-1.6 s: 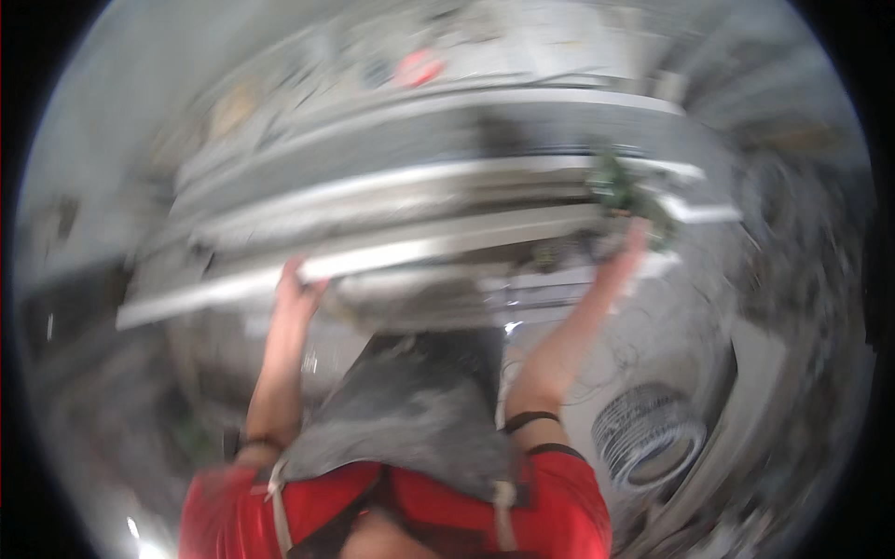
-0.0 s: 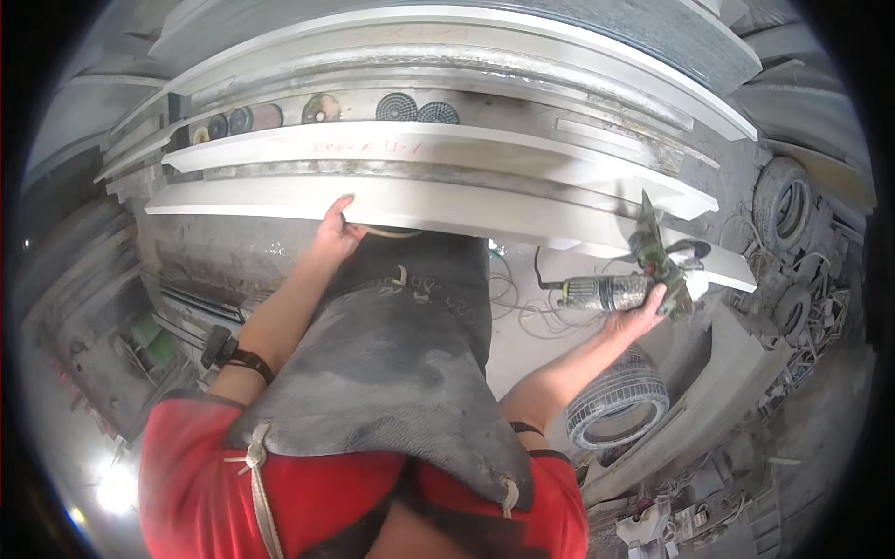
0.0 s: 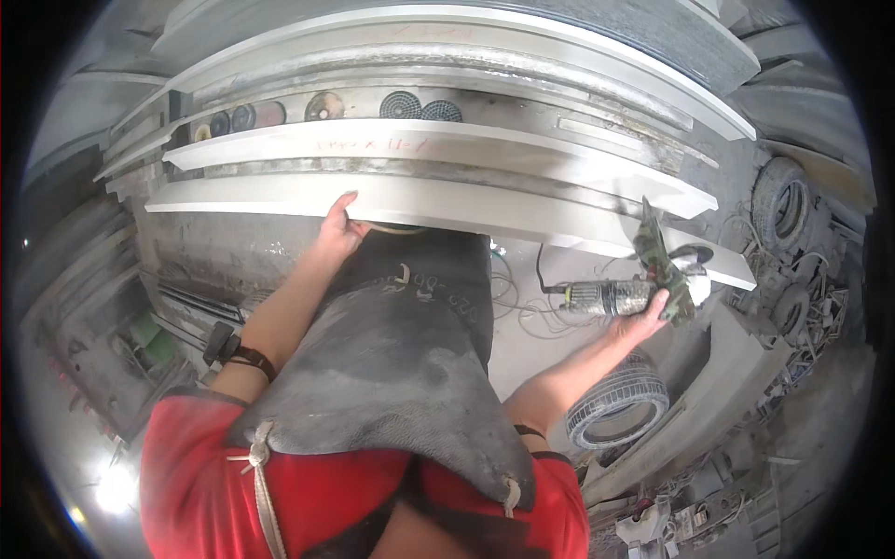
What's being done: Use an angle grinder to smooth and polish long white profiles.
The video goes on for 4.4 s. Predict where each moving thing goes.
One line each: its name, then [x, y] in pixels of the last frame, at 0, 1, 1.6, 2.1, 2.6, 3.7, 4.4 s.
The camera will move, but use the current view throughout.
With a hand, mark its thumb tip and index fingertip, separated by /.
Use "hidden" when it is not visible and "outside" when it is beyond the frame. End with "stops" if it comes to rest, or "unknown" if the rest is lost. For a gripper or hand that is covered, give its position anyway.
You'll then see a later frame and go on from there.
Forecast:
angle grinder with green splash guard: [654, 286] [469, 253] [715, 294] [629, 260] [738, 296] [708, 281] [756, 300]
long white stone profile: [427, 203] [541, 200] stops
thin yellow water hose: [394, 229] hidden [628, 325] [634, 322] [693, 328] [661, 352] hidden
left hand: [355, 193]/[359, 191] [446, 246]/[458, 222] [711, 324]/[710, 267] [619, 292]/[612, 253] [729, 323]/[727, 271] [705, 295]/[686, 279] [761, 317]/[731, 288]
right hand: [658, 289]/[672, 280] [447, 281]/[500, 243] [698, 302]/[715, 293] [626, 295]/[653, 264] [724, 312]/[739, 297] [714, 303]/[720, 270] [758, 308]/[759, 290]

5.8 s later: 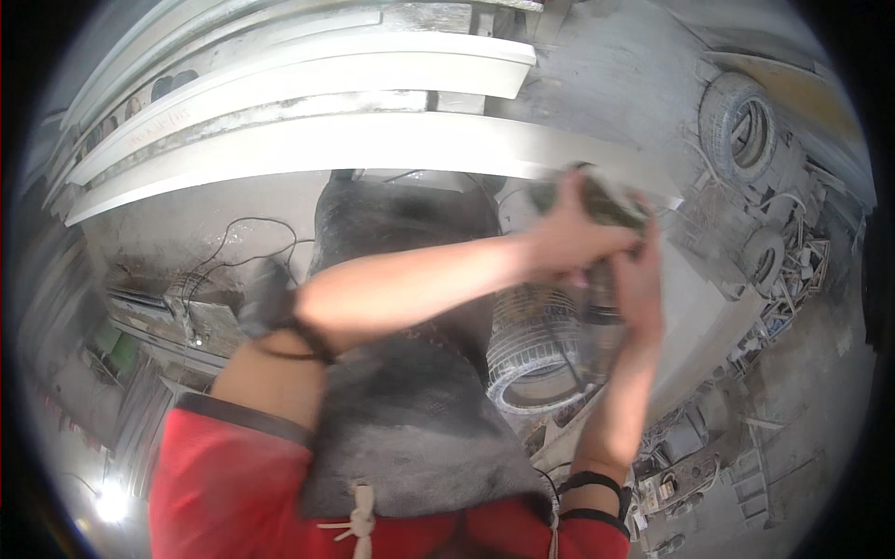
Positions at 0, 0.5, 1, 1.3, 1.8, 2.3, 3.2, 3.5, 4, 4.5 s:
angle grinder with green splash guard: [608, 217] [393, 213] [605, 232] [282, 185] [653, 251] [353, 182] [392, 179] [667, 240] [360, 180] [637, 218]
thin yellow water hose: hidden hidden hidden [399, 265] [381, 267] [360, 270] [545, 273] [595, 274] hidden hidden
left hand: [630, 238]/[569, 171] [424, 256]/[401, 200] [599, 284]/[588, 188] [301, 224]/[304, 203] [650, 292]/[642, 200] [367, 221]/[371, 216] [394, 221]/[393, 207] [661, 275]/[652, 186] [363, 217]/[357, 163] [623, 256]/[658, 196]
right hand: [602, 235]/[629, 190] [404, 255]/[425, 198] [576, 249]/[605, 230] [293, 239]/[313, 178] [626, 253]/[638, 238] [356, 233]/[394, 175] [394, 238]/[430, 183] [644, 246]/[669, 235] [370, 220]/[407, 188] [610, 216]/[642, 207]

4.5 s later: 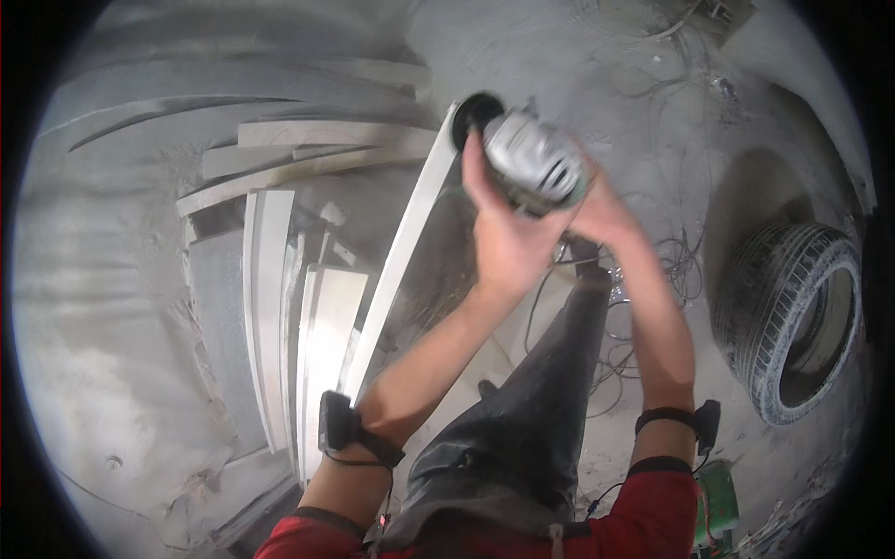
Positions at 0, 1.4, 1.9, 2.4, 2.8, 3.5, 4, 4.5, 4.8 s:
angle grinder with green splash guard: [529, 159] [459, 228] [506, 149] [536, 148] [559, 101] [568, 103] [550, 129] [562, 100] [533, 163]
thin yellow water hose: hidden hidden [542, 317] [460, 267] [471, 249] [478, 240] [474, 241] [487, 217] [460, 263]
left hand: [585, 200]/[465, 137] [511, 265]/[448, 208] [445, 246]/[435, 220] [402, 213]/[423, 198] [423, 200]/[442, 187] [425, 190]/[445, 179] [420, 193]/[438, 180] [427, 178]/[447, 168] [410, 194]/[433, 186]
right hand: [526, 200]/[537, 132] [481, 271]/[483, 181] [530, 201]/[519, 105] [570, 201]/[546, 106] [580, 91]/[563, 104] [580, 95]/[564, 108] [568, 163]/[556, 112] [574, 91]/[559, 109] [555, 212]/[546, 125]

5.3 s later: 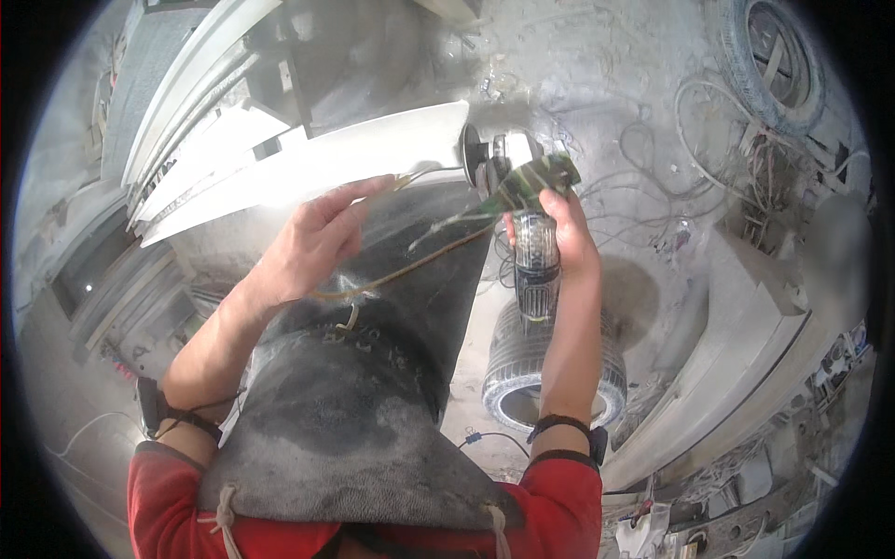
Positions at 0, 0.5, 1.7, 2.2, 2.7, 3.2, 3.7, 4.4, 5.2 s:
angle grinder with green splash guard: [526, 193] [448, 222] [524, 200] [506, 210] [431, 226] [519, 199] [498, 205] [405, 230] [445, 259]
thin yellow water hose: [348, 287] [348, 290] [360, 280] [361, 280] [341, 288] [371, 289] [364, 297] [321, 301] [381, 254]
right hand: [537, 189]/[518, 181] [420, 268]/[490, 207] [535, 221]/[524, 194] [487, 248]/[523, 190] [414, 274]/[471, 209] [515, 214]/[515, 181] [478, 244]/[507, 190] [392, 274]/[449, 221] [416, 300]/[500, 242]

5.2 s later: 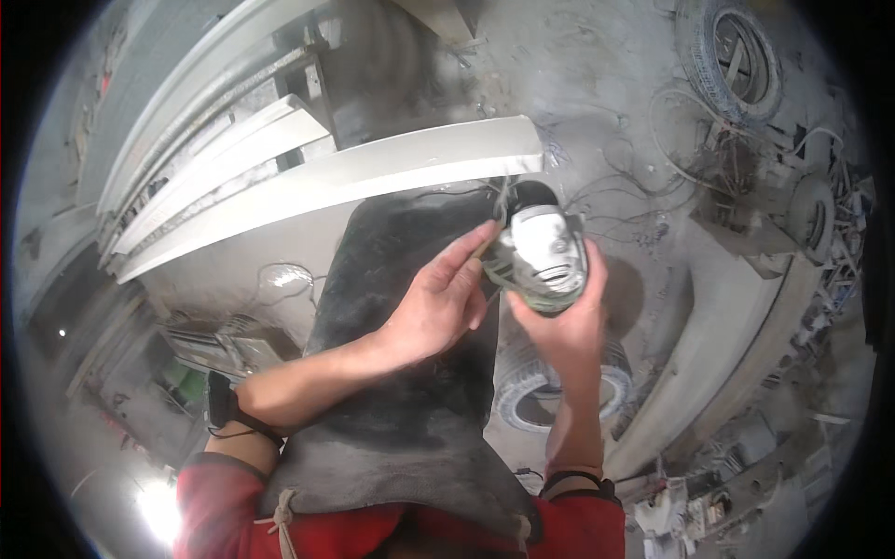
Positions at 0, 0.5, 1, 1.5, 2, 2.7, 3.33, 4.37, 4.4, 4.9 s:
angle grinder with green splash guard: [541, 252] [364, 207] [420, 206] [487, 201] [456, 205] [409, 213] [520, 210] [326, 235] [309, 233] [245, 232]
thin yellow water hose: [484, 249] [387, 328] [424, 316] [481, 325] [444, 325] [397, 325] hidden hidden hidden [266, 329]
left hand: [479, 260]/[490, 229] [369, 238]/[362, 208] [444, 251]/[398, 197] [514, 259]/[455, 203] [488, 257]/[434, 196] [421, 267]/[391, 203] [507, 233]/[493, 171] [307, 272]/[331, 203] [298, 274]/[321, 207] [247, 257]/[267, 239]
right hand: [514, 292]/[587, 234] [374, 262]/[396, 179] [434, 256]/[459, 178] [481, 249]/[529, 169] [462, 264]/[499, 179] [400, 260]/[434, 185] [513, 236]/[557, 172] [315, 263]/[340, 206] [299, 265]/[323, 208] [235, 273]/[246, 218]

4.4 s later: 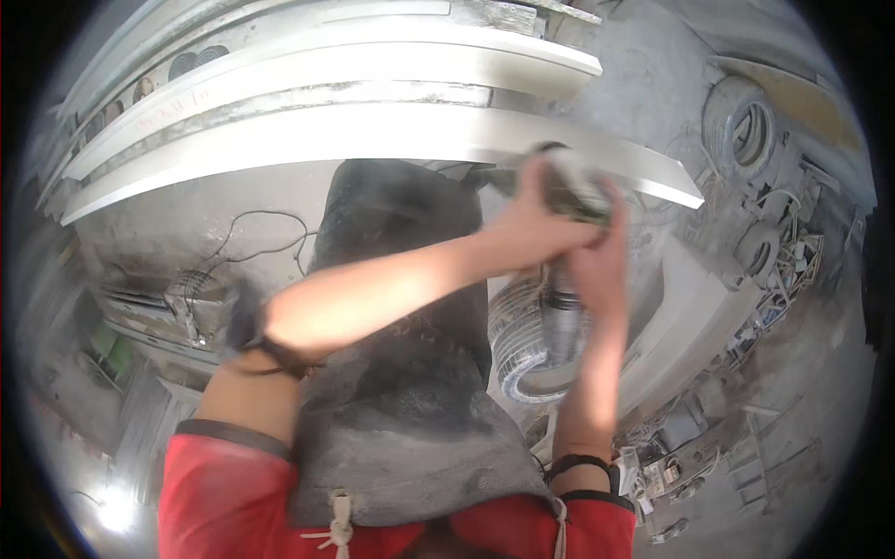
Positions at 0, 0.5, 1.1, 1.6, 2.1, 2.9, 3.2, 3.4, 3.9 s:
angle grinder with green splash guard: [573, 196] [434, 161] [449, 181] [399, 179] [573, 195] [549, 198] [624, 216] [401, 160] [322, 163]
thin yellow water hose: hidden [419, 302] [402, 267] [372, 279] [494, 260] [524, 279] [537, 287] [482, 290] [313, 298]
left hand: [603, 241]/[549, 166] [440, 198]/[416, 177] [458, 230]/[427, 134] [400, 220]/[381, 151] [576, 245]/[559, 152] [550, 251]/[524, 152] [636, 241]/[597, 156] [416, 194]/[392, 142] [332, 197]/[326, 173]
right hand: [560, 227]/[595, 177] [428, 218]/[461, 143] [431, 202]/[482, 171] [374, 224]/[439, 175] [549, 208]/[598, 193] [524, 218]/[566, 193] [621, 226]/[659, 200] [405, 205]/[434, 131] [314, 213]/[344, 130]

